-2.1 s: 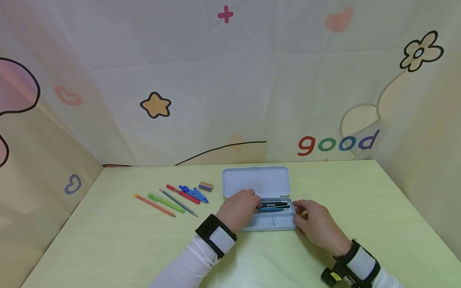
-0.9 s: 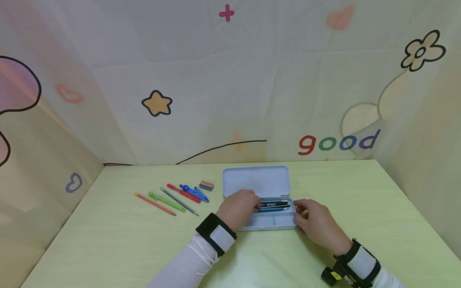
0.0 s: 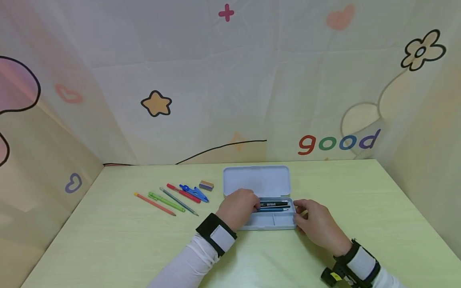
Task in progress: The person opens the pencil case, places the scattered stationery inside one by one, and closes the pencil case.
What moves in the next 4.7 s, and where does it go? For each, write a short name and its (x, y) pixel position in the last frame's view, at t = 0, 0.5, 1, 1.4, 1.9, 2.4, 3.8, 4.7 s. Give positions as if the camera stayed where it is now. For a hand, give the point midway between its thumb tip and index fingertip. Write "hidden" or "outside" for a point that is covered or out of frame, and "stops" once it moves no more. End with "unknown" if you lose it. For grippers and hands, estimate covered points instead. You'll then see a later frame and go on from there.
orange pencil: (156, 204) (156, 204) (156, 204) (156, 204) (156, 204) (156, 204) (161, 210) (162, 212)
left hand: (258, 205) (258, 202) (253, 200) (243, 199) (224, 198) (201, 197) (169, 205) (168, 206)

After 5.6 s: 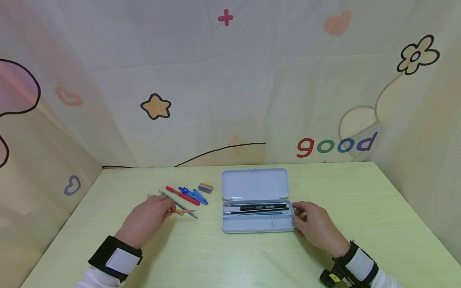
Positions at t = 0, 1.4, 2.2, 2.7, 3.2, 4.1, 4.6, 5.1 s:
orange pencil: (176, 212) (199, 209) (217, 204) (230, 201) (239, 201) (252, 202) (261, 203) (266, 204)
left hand: (181, 210) (204, 206) (220, 202) (230, 201) (238, 200) (252, 199) (261, 201) (264, 201)

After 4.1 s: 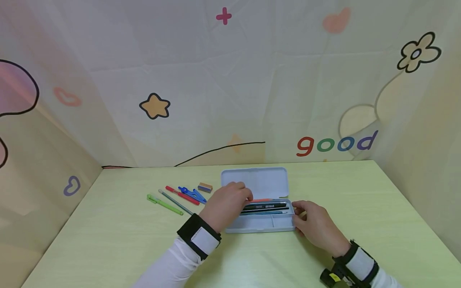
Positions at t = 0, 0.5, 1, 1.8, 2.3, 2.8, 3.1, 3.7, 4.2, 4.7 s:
orange pencil: (251, 202) (260, 202) (266, 204) (270, 208) (270, 209) (270, 210) (269, 212) (260, 213) stops
left hand: (252, 199) (260, 200) (264, 201) (269, 203) (269, 204) (270, 205) (269, 205) (267, 205) (259, 201) (241, 198)

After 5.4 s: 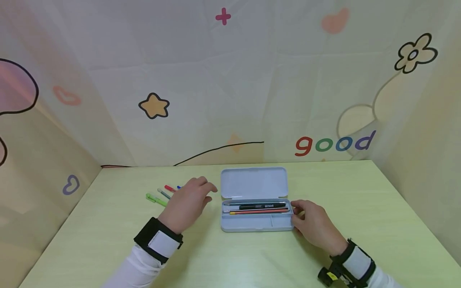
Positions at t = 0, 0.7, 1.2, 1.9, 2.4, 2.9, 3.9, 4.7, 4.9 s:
green pen: (157, 200) (157, 200) (157, 200) (168, 206) (168, 208) (167, 209) (177, 206) (191, 203) (196, 202)
left hand: (217, 194) (196, 193) (180, 194) (174, 203) (174, 204) (173, 206) (183, 204) (196, 201) (201, 200)

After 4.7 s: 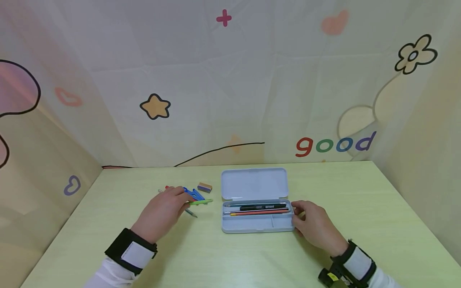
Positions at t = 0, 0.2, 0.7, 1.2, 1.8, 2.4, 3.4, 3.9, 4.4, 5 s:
green pen: (192, 203) (197, 202) (209, 198) (222, 195) (235, 196) (247, 197) (262, 204) (267, 207) stops
left hand: (197, 201) (202, 201) (214, 197) (225, 195) (237, 195) (247, 196) (263, 201) (268, 205) (268, 207) (269, 208)

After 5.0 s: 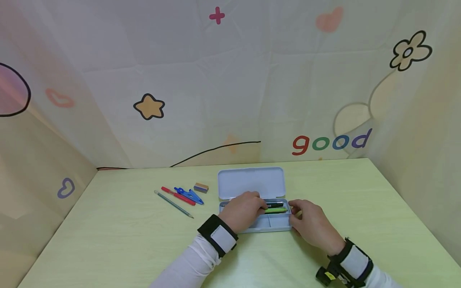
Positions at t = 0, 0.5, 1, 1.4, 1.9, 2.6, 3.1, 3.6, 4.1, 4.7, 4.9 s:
left hand: (266, 208) (266, 208) (266, 208) (265, 206) (266, 206) (263, 202) (250, 198) (236, 194) (219, 191) (199, 190) (192, 192)

